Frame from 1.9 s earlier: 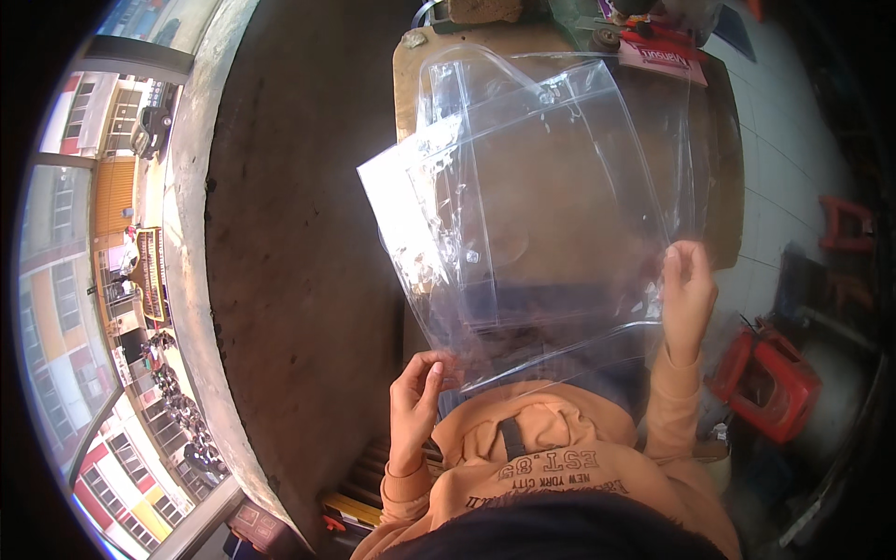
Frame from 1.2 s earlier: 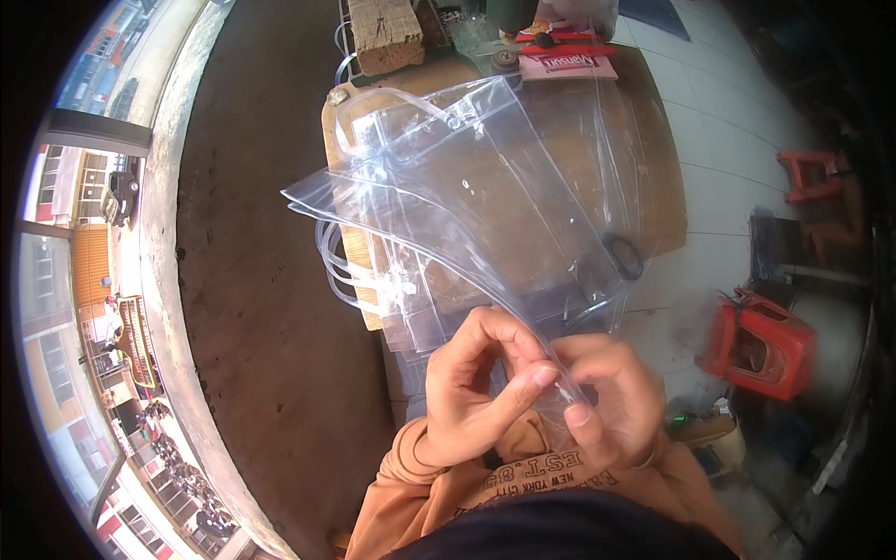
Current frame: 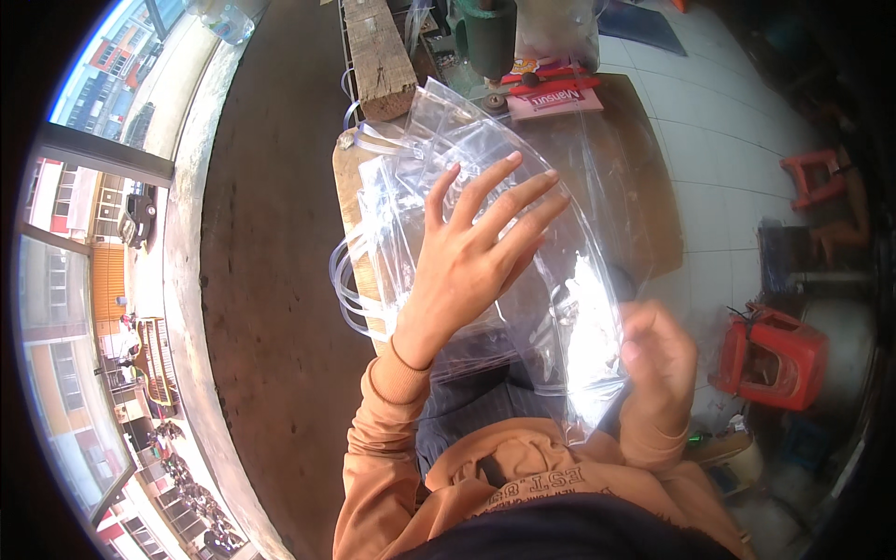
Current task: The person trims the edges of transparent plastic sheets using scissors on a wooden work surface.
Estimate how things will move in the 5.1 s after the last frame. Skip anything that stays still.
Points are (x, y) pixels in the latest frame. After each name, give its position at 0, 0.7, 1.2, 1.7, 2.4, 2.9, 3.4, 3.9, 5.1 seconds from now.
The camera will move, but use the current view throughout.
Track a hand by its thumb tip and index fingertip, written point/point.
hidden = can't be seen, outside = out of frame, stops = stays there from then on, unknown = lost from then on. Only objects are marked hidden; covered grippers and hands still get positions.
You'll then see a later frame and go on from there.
clear plastic bag with handles: (525, 259) (517, 230) (369, 321) (405, 301) (421, 287) (416, 276) stops
black-handled scissors: (570, 262) (570, 262) (570, 262) (570, 262) (570, 262) (570, 262) (570, 262) (574, 259) (571, 388)
left hand: (526, 242)/(560, 199) (470, 130)/(454, 86) (182, 246)/(187, 250) (346, 114)/(343, 93) (426, 164)/(416, 134) (509, 394)/(512, 355) (507, 392)/(518, 363) (513, 393)/(522, 378) (523, 392)/(536, 372)
right hand: (624, 348)/(624, 344) (647, 327)/(649, 328) (584, 378)/(576, 391) (513, 365)/(512, 351) (520, 365)/(523, 343) (538, 353)/(531, 345) (542, 367)/(537, 361) (599, 311)/(604, 267) (566, 463)/(556, 408)

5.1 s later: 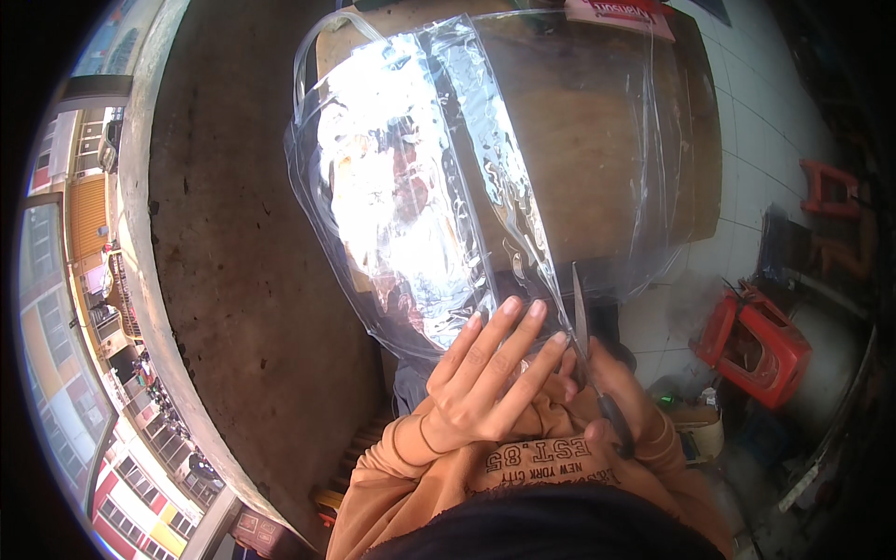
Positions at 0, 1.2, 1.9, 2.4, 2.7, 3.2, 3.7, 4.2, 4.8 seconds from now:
black-handled scissors: (588, 357) (573, 354) (574, 348) (571, 341) (573, 328) (570, 322) (570, 320) (570, 314) (571, 307)
right hand: (570, 442)/(561, 370) (562, 446)/(557, 366) (575, 439)/(563, 368) (568, 438)/(565, 367) (564, 436)/(560, 365) (556, 430)/(564, 354) (567, 427)/(562, 354) (568, 424)/(562, 353) (567, 419)/(557, 347)

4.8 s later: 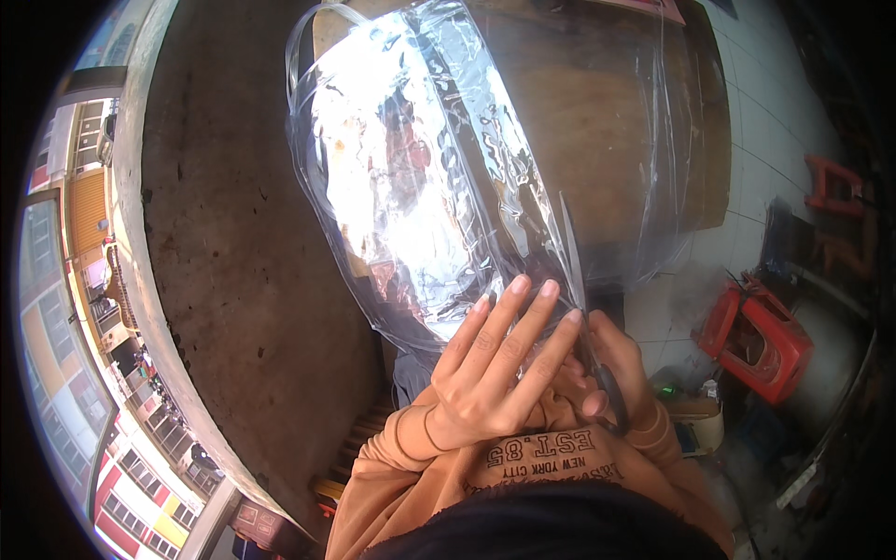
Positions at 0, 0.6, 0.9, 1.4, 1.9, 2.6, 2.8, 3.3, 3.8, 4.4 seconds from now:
clear plastic bag with handles: (427, 179) (425, 175) (424, 179) (425, 175) (422, 175) (433, 188) (436, 216) stops
black-handled scissors: (580, 294) (581, 292) (576, 290) (574, 275) (607, 184) (598, 176) stops
left hand: (548, 344)/(569, 312) (539, 337)/(568, 306) (549, 342)/(569, 307) (555, 338)/(569, 305) (534, 345)/(552, 324) (540, 380)/(563, 359) (525, 412)/(550, 400) (536, 387)/(558, 364) (549, 388)/(572, 362) (555, 390)/(577, 364)
right hand: (573, 412)/(563, 336) (568, 410)/(565, 328) (565, 406)/(562, 328) (563, 397)/(562, 318) (602, 261)/(634, 228) (590, 296)/(594, 289) (641, 158)/(648, 155) (721, 213)/(735, 197) (576, 302)/(584, 297) (572, 294)/(588, 280)

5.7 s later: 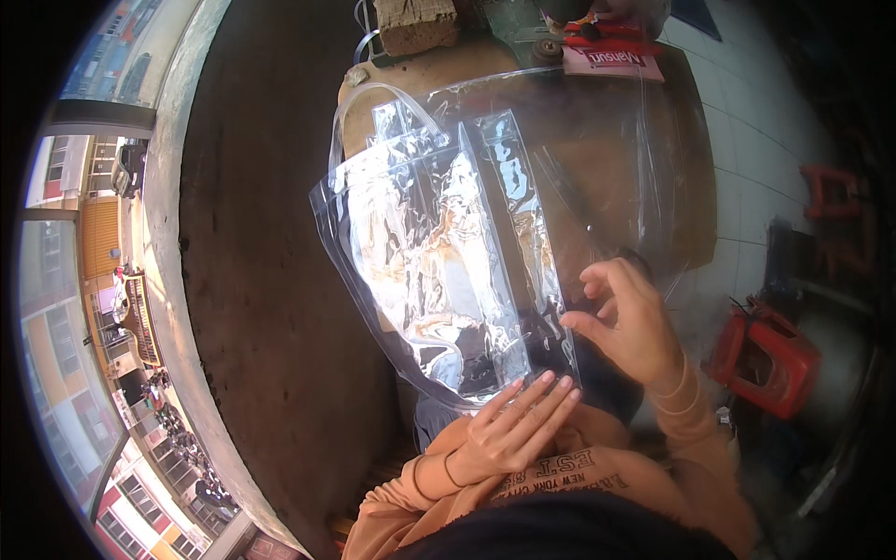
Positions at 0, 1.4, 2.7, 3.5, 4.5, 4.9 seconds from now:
clear plastic bag with handles: (448, 263) (467, 272) (471, 269) stops
black-handled scissors: (591, 232) (654, 308) (597, 335) (598, 325) stops
left hand: (552, 417)/(568, 391) (567, 269)/(563, 252) (580, 254)/(572, 225) (567, 243)/(564, 231) (571, 233)/(559, 210) (558, 238)/(554, 222)
right hand: (580, 299)/(597, 275) (624, 371)/(637, 314) (585, 395)/(592, 359) (584, 393)/(594, 351) (588, 391)/(596, 348) (596, 385)/(599, 352)

